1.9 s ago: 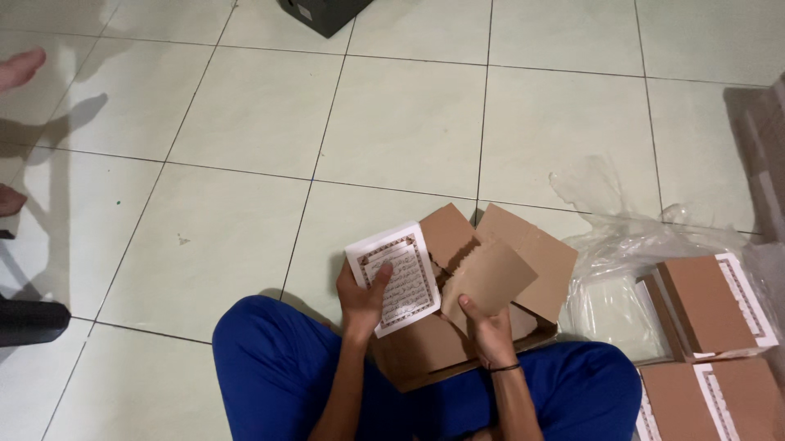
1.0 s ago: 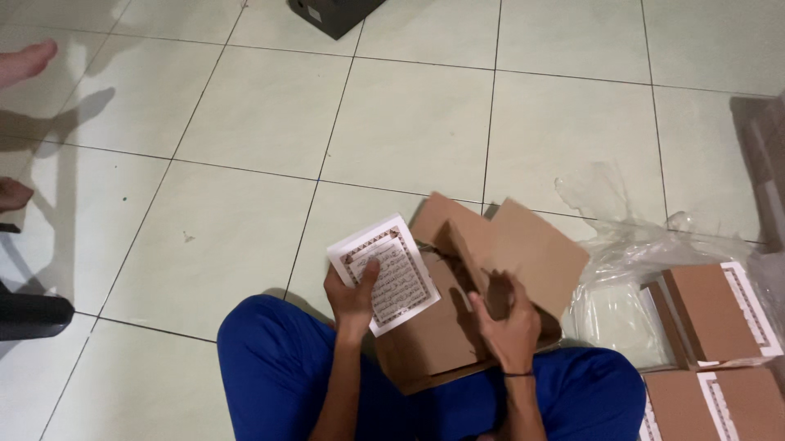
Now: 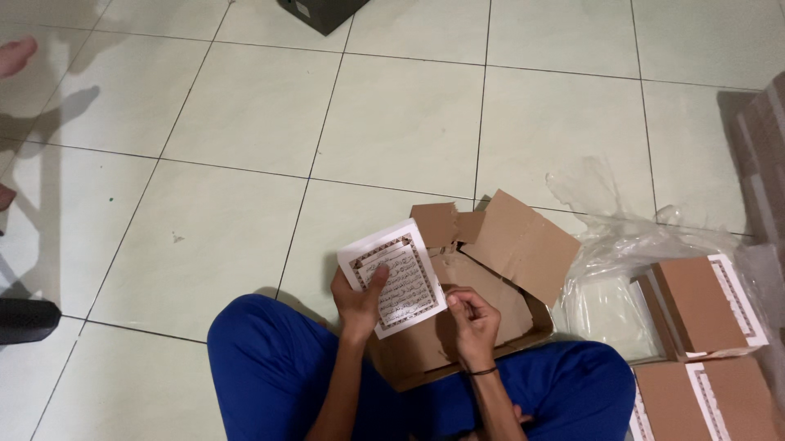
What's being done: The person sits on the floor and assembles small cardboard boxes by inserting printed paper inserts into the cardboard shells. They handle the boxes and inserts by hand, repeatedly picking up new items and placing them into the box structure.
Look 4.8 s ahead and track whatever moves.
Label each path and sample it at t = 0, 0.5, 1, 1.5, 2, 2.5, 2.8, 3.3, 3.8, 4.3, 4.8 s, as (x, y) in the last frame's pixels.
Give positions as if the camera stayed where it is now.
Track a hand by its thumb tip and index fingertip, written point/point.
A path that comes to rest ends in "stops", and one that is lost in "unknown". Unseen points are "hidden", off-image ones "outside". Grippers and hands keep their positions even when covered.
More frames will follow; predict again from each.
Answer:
white printed booklet: (392, 277) (394, 277) (396, 278) (395, 279) (392, 279) (385, 278) (395, 279) (424, 291) (449, 305) outside outside
left hand: (386, 274)/(372, 268) (387, 276)/(373, 269) (391, 279)/(377, 271) (387, 280)/(376, 271) (385, 279)/(374, 270) (374, 278)/(365, 268) (390, 276)/(378, 271) (407, 272)/(393, 268) (434, 310)/(430, 289) outside (714, 416)/(713, 387)
right hand: (450, 304)/(449, 307) (452, 302)/(450, 304) (450, 301)/(450, 306) (460, 300)/(452, 305) (453, 309)/(453, 314) (456, 303)/(458, 304) (454, 314)/(448, 301) (444, 316)/(445, 303) (449, 369)/(491, 327) outside outside

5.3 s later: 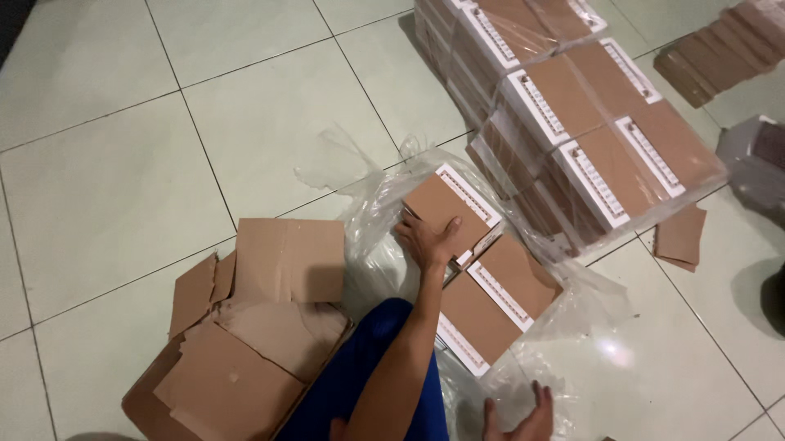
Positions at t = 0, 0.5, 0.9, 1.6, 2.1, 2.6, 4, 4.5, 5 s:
white printed booklet: (466, 198) (459, 204) (414, 228) (153, 381) (170, 382) (173, 380) (175, 392) (161, 401) (162, 395)
brown cardboard cover: (446, 213) (438, 210) (402, 236) (124, 384) (224, 352) (259, 360) (255, 361) (248, 365) (249, 351)
left hand: (460, 225)/(413, 224) (446, 228)/(401, 197) (401, 250)/(376, 223) (157, 384)/(138, 351) (165, 382)/(177, 363) (161, 375)/(169, 362) (169, 378)/(170, 376) (153, 387)/(155, 380) (155, 382)/(157, 380)
right hand: (491, 410)/(544, 392) (472, 391)/(510, 369) (430, 314)/(463, 287) (180, 401)/(184, 385) (224, 377)/(223, 348) (260, 332)/(278, 345) (245, 335)/(248, 326) (237, 338)/(235, 335) (236, 347)/(249, 349)

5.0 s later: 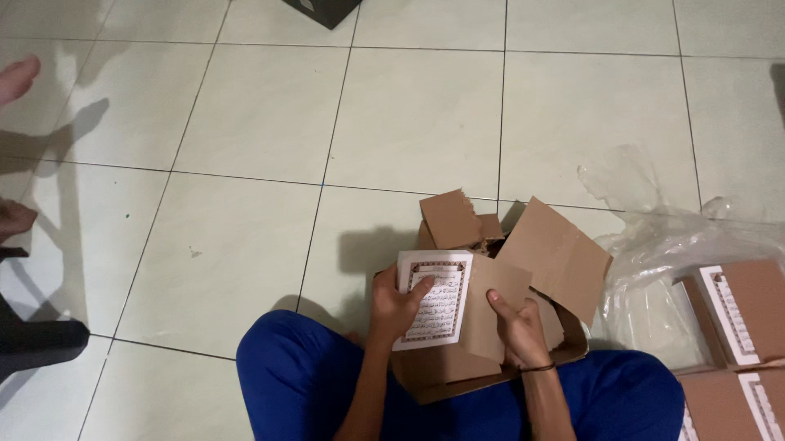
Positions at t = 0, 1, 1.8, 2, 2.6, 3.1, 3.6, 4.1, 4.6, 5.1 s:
white printed booklet: (432, 299) (432, 301) (429, 302) (418, 284) (420, 288) (420, 289) (434, 292) (435, 299) (431, 303) (439, 312)
brown cardboard cover: (495, 306) (498, 309) (500, 308) (477, 263) (486, 270) (487, 274) (504, 281) (509, 282) (509, 282) (517, 309)
left hand: (431, 286)/(427, 284) (430, 286)/(424, 286) (426, 287)/(420, 283) (407, 274)/(399, 277) (410, 273)/(405, 269) (414, 276)/(408, 271) (425, 281)/(418, 273) (426, 292)/(422, 283) (418, 301)/(407, 289) (433, 310)/(425, 297)
right hand: (491, 297)/(491, 304) (494, 299)/(488, 303) (503, 302)/(493, 306) (505, 312)/(497, 309) (477, 308)/(483, 327) (481, 310)/(490, 297) (499, 302)/(514, 288) (504, 304)/(507, 294) (487, 312)/(496, 300) (504, 317)/(516, 285)

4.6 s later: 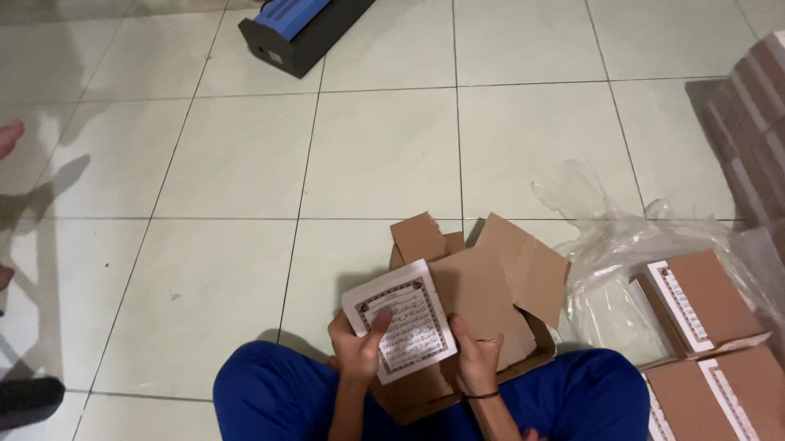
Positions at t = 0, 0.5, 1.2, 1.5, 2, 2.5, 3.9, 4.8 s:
white printed booklet: (400, 321) (410, 329) (402, 342) (405, 356) (389, 320) (393, 323) (403, 313) (405, 329)
brown cardboard cover: (473, 294) (481, 318) (477, 339) (477, 354) (442, 288) (457, 286) (452, 265) (435, 299)
left hand: (387, 319)/(377, 310) (403, 328)/(397, 316) (395, 331)/(394, 318) (395, 343)/(398, 330) (370, 317)/(368, 307) (372, 318)/(368, 304) (395, 322)/(385, 315) (396, 309)/(400, 322)
right hand: (455, 325)/(464, 313) (470, 327)/(479, 296) (472, 332)/(475, 301) (479, 346)/(469, 318) (503, 327)/(477, 317) (455, 333)/(479, 365) (472, 313)/(453, 322) (454, 342)/(441, 319)

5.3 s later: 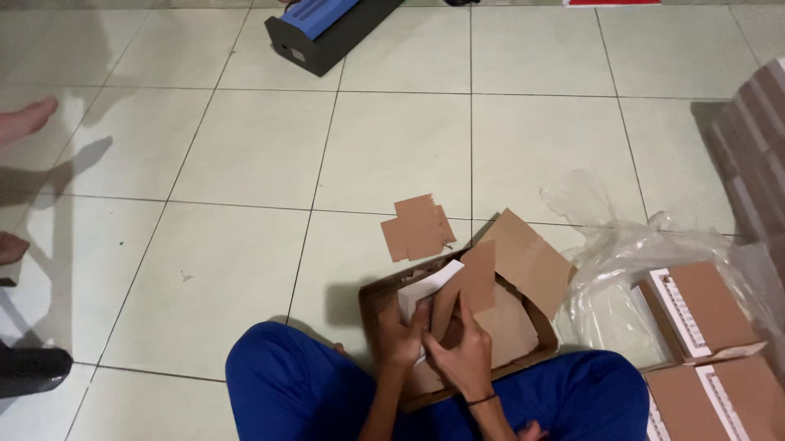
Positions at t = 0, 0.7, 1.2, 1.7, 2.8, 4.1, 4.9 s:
white printed booklet: (424, 304) (426, 318) (433, 321) (428, 321) (416, 319) (406, 311) (397, 307)
brown cardboard cover: (466, 287) (501, 310) (499, 312) (498, 317) (493, 312) (483, 297) (458, 284)
left hand: (423, 307)/(419, 297) (427, 311)/(416, 304) (436, 316)/(424, 309) (430, 313)/(419, 305) (415, 308)/(404, 297) (397, 300)/(387, 297) (387, 298)/(378, 298)
right hand: (427, 339)/(465, 296) (489, 312)/(483, 323) (486, 312)/(488, 311) (490, 311)/(489, 305) (482, 315)/(476, 313) (476, 314)/(474, 315) (471, 315)/(469, 329)

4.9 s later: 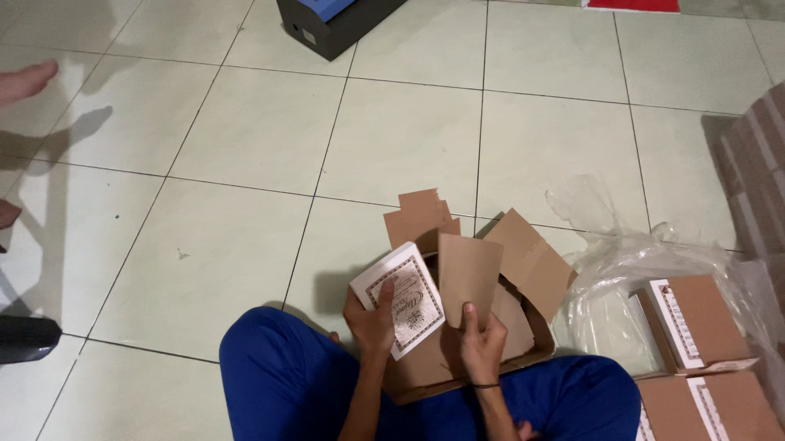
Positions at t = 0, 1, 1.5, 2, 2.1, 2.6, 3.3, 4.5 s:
white printed booklet: (397, 299) (395, 298) (400, 300) (393, 293) (391, 293) (444, 288) (524, 387) hidden
brown cardboard cover: (469, 278) (476, 277) (488, 271) (492, 264) (500, 272) stops
left hand: (389, 289)/(379, 289) (381, 290)/(369, 287) (385, 290)/(375, 290) (374, 288)/(364, 286) (372, 290)/(362, 288) (388, 288)/(393, 288) (505, 371)/(493, 372) (581, 417)/(580, 406)
right hand: (471, 311)/(467, 325) (453, 313)/(457, 314) (476, 309)/(473, 313) (490, 315)/(452, 318) (464, 321)/(428, 333) (474, 320)/(475, 304) (531, 413)/(545, 388) unknown

